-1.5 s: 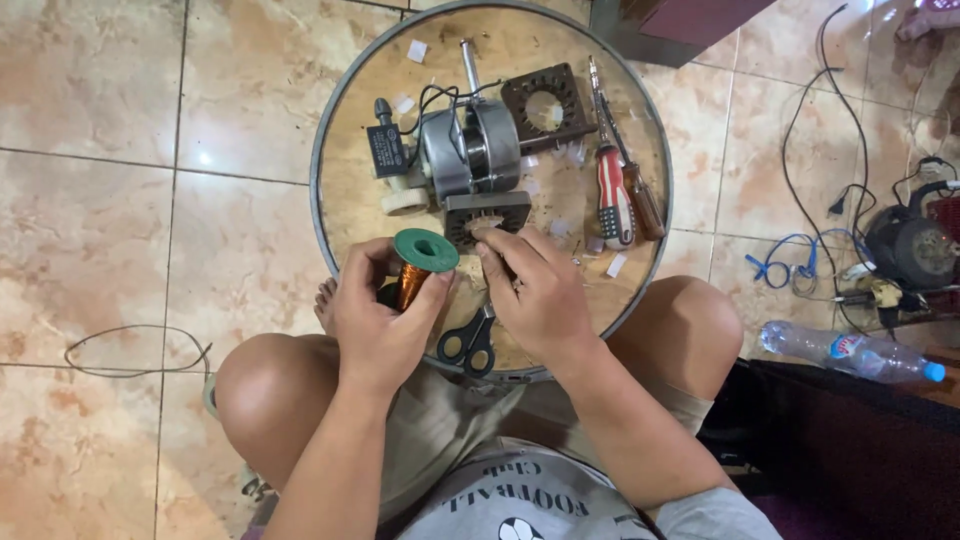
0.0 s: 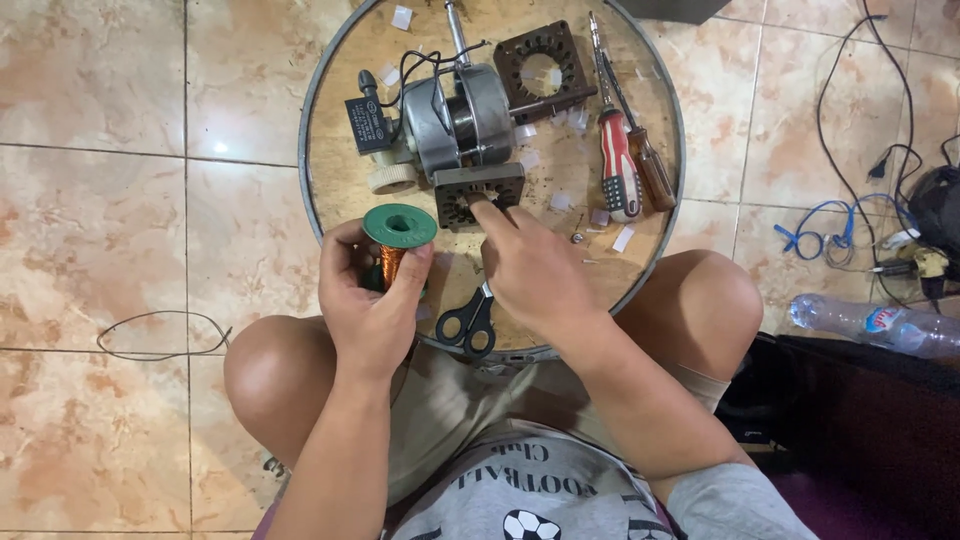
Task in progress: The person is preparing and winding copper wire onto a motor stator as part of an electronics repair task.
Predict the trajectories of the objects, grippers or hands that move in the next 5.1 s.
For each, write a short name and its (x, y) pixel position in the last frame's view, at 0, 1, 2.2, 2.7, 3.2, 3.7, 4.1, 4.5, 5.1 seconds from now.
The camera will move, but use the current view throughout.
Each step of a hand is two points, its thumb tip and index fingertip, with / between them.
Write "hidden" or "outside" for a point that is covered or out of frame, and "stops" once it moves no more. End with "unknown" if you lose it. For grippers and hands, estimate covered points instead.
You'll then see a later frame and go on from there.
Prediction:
green spool of copper wire: (394, 255) (377, 248) (397, 246) (422, 267) (437, 260) (414, 269) (442, 307) (450, 303) (426, 274)
left hand: (427, 245)/(386, 232) (386, 241)/(364, 230) (427, 247)/(406, 222) (418, 282)/(419, 241) (453, 270)/(458, 263) (440, 284)/(383, 272) (413, 285)/(429, 279) (464, 327)/(435, 283) (454, 280)/(416, 259)
right hand: (496, 235)/(475, 210) (503, 240)/(477, 205) (575, 229)/(562, 194) (526, 244)/(503, 224) (510, 240)/(487, 194) (501, 241)/(486, 220) (493, 242)/(475, 226) (501, 237)/(477, 224) (481, 226)/(472, 205)

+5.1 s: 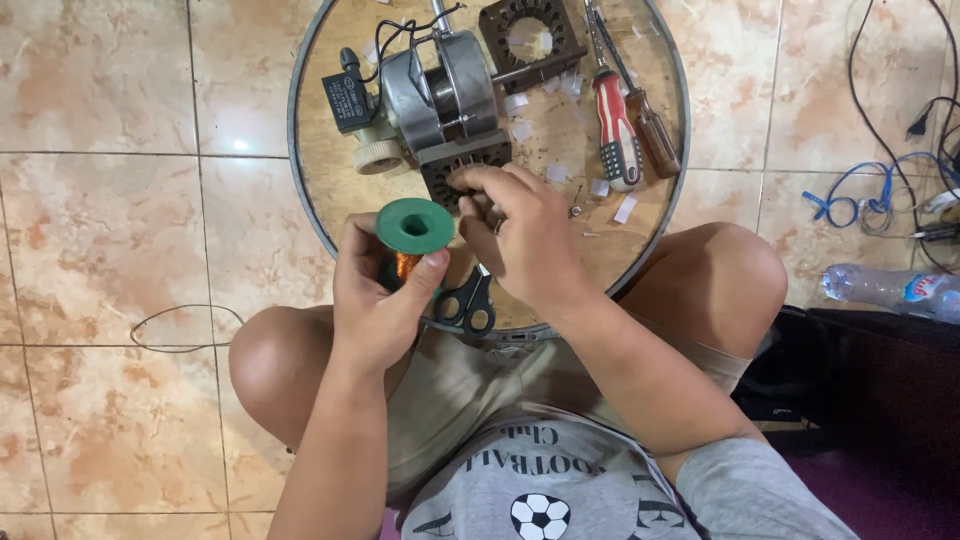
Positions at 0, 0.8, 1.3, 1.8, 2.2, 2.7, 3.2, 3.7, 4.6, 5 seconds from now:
green spool of copper wire: (411, 252) (403, 242) (394, 240) (390, 240) (377, 239) (388, 242) (389, 242) (381, 242) stops
left hand: (440, 257)/(402, 238) (406, 231)/(409, 223) (416, 224)/(401, 218) (415, 225)/(396, 222) (401, 222)/(382, 220) (415, 227)/(387, 229) (419, 226)/(389, 225) (412, 224)/(382, 226) (401, 222)/(370, 224) (403, 222)/(371, 223)
right hand: (466, 200)/(456, 179) (482, 200)/(480, 164) (485, 200)/(458, 185) (469, 185)/(471, 177) (478, 207)/(460, 176) (494, 172)/(489, 152) (478, 217)/(453, 191) (474, 203)/(461, 171) (492, 209)/(473, 189) (494, 217)/(462, 202)

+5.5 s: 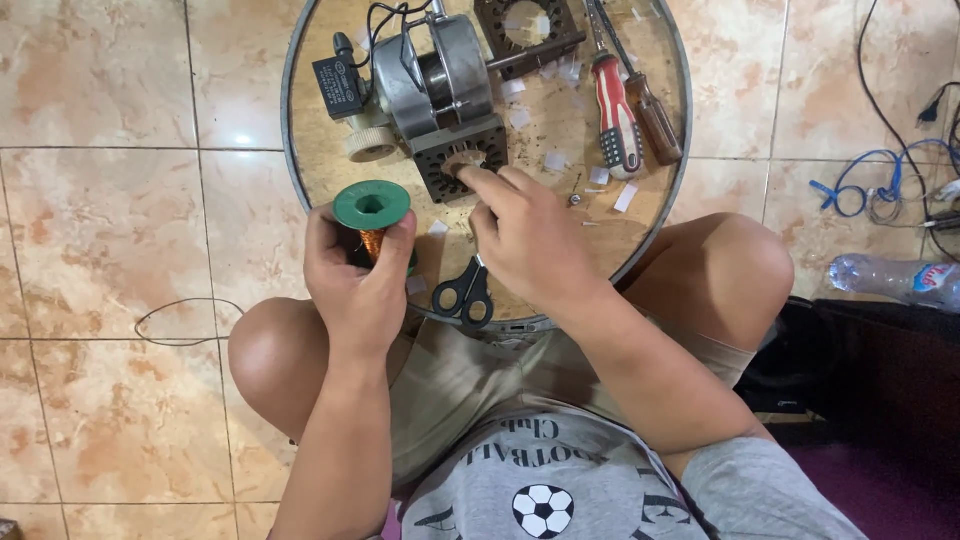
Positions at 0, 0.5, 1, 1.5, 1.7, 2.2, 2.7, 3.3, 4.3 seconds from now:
green spool of copper wire: (375, 234) (356, 231) (362, 231) (353, 229) (364, 231) (342, 229) (380, 286) (350, 224) (418, 272)
left hand: (404, 217)/(371, 222) (382, 211)/(353, 216) (391, 211)/(358, 219) (385, 211)/(349, 215) (391, 211)/(356, 216) (369, 205)/(343, 213) (369, 289)/(374, 238) (381, 222)/(328, 189) (439, 270)/(390, 272)
right hand: (487, 194)/(456, 175) (497, 214)/(469, 179) (492, 230)/(460, 195) (495, 221)/(459, 204) (492, 217)/(469, 183) (521, 211)/(497, 175) (543, 148)/(527, 127) (507, 201)/(491, 184) (481, 242)/(474, 226)

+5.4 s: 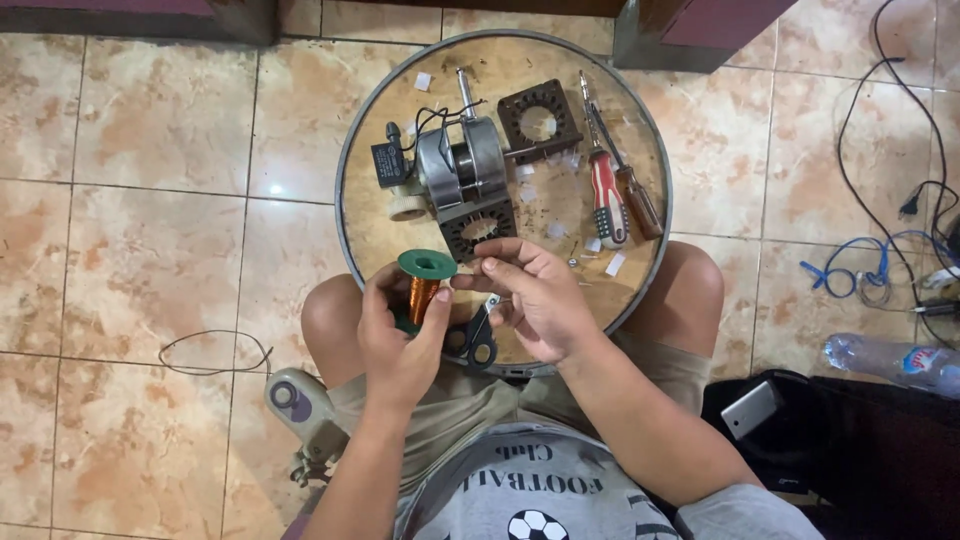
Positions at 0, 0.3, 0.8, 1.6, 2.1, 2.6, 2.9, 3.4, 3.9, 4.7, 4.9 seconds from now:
green spool of copper wire: (422, 291) (419, 294) (426, 278) (424, 276) (417, 289) (438, 299) (440, 293) (427, 293) (428, 296) (437, 279) (441, 280)
left hand: (441, 296)/(407, 267) (446, 288)/(430, 273) (441, 272)/(434, 253) (439, 266)/(434, 245) (431, 278)/(429, 263) (458, 296)/(434, 285) (457, 286)/(434, 276) (445, 287)/(423, 275) (443, 288)/(422, 282) (455, 273)/(429, 261) (459, 276)/(432, 261)
right hand: (484, 263)/(478, 252) (473, 266)/(465, 258) (472, 268)/(464, 257) (503, 226)/(513, 198) (528, 230)/(527, 214) (476, 247)/(466, 238) (481, 249)/(470, 235) (494, 244)/(493, 228) (483, 253)/(481, 242) (488, 249)/(468, 238) (490, 246)/(473, 228)

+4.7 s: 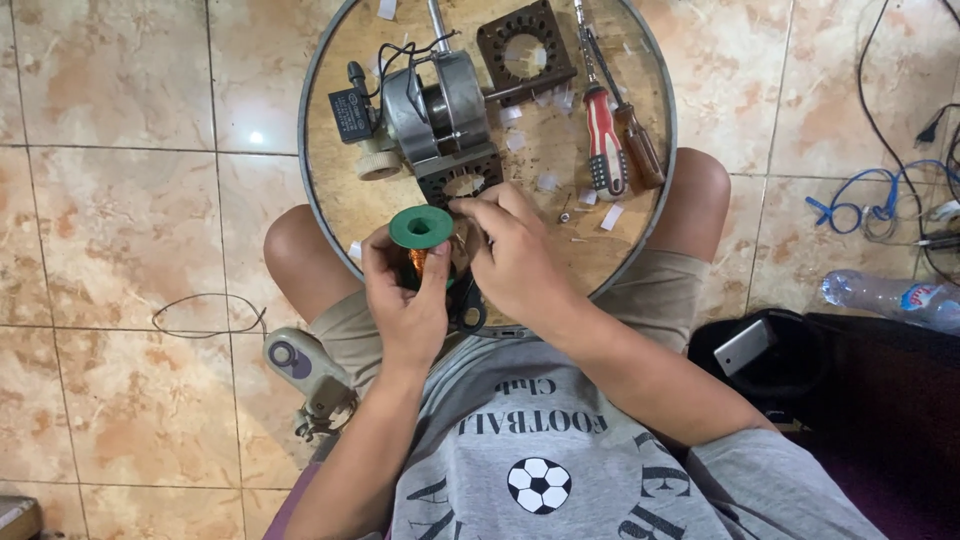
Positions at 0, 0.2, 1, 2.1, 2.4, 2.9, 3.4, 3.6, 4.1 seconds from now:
green spool of copper wire: (420, 252) (425, 252) (402, 256) (390, 253) (381, 254) (379, 247) (366, 243) stops
left hand: (440, 245)/(410, 232) (445, 247)/(414, 232) (415, 249)/(392, 235) (405, 246)/(380, 231) (388, 248)/(367, 232) (387, 238)/(367, 224) (376, 238)/(352, 223) (369, 238)/(347, 223) (377, 231)/(354, 218)
right hand: (474, 216)/(452, 204) (477, 213)/(457, 193) (473, 232)/(452, 212) (469, 221)/(460, 194) (459, 222)/(450, 192) (482, 233)/(452, 207) (487, 242)/(456, 206) (478, 232)/(452, 190) (497, 240)/(464, 212)

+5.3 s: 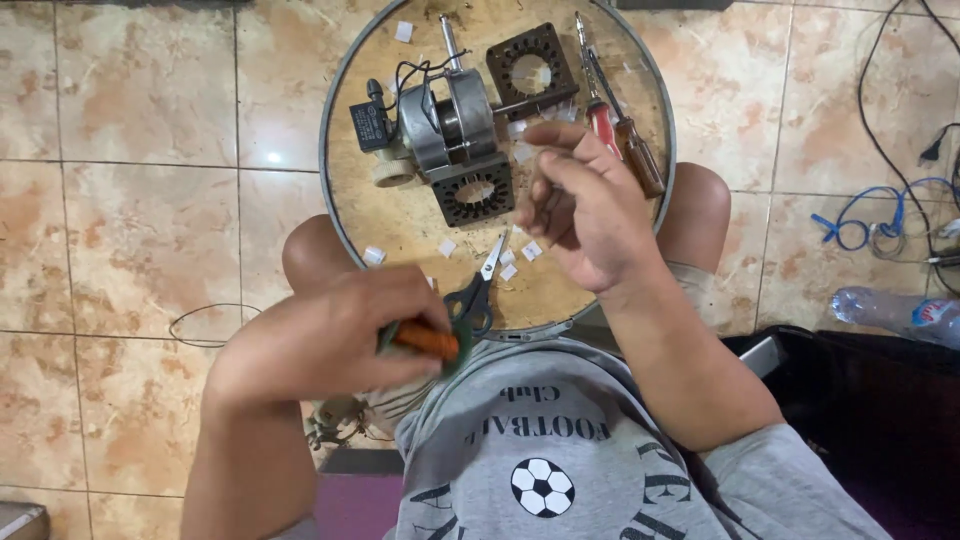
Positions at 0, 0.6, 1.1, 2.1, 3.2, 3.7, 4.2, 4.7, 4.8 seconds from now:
green spool of copper wire: (425, 341) (409, 223) (405, 214) (412, 224) (415, 235) (420, 237) (435, 254) stops
left hand: (435, 362)/(444, 351) (417, 246)/(408, 200) (413, 227)/(408, 200) (420, 221)/(401, 219) (427, 230)/(419, 214) (427, 234)/(423, 221) (454, 259)/(427, 230) (456, 256)/(418, 230) (453, 254)/(412, 230)
right hand: (544, 162)/(527, 137) (519, 199)/(507, 184) (506, 200)/(496, 186) (464, 227)/(460, 210) (485, 193)/(511, 157) (490, 185)/(503, 163) (463, 220)/(465, 199) (473, 204)/(475, 190) (480, 201)/(480, 187)

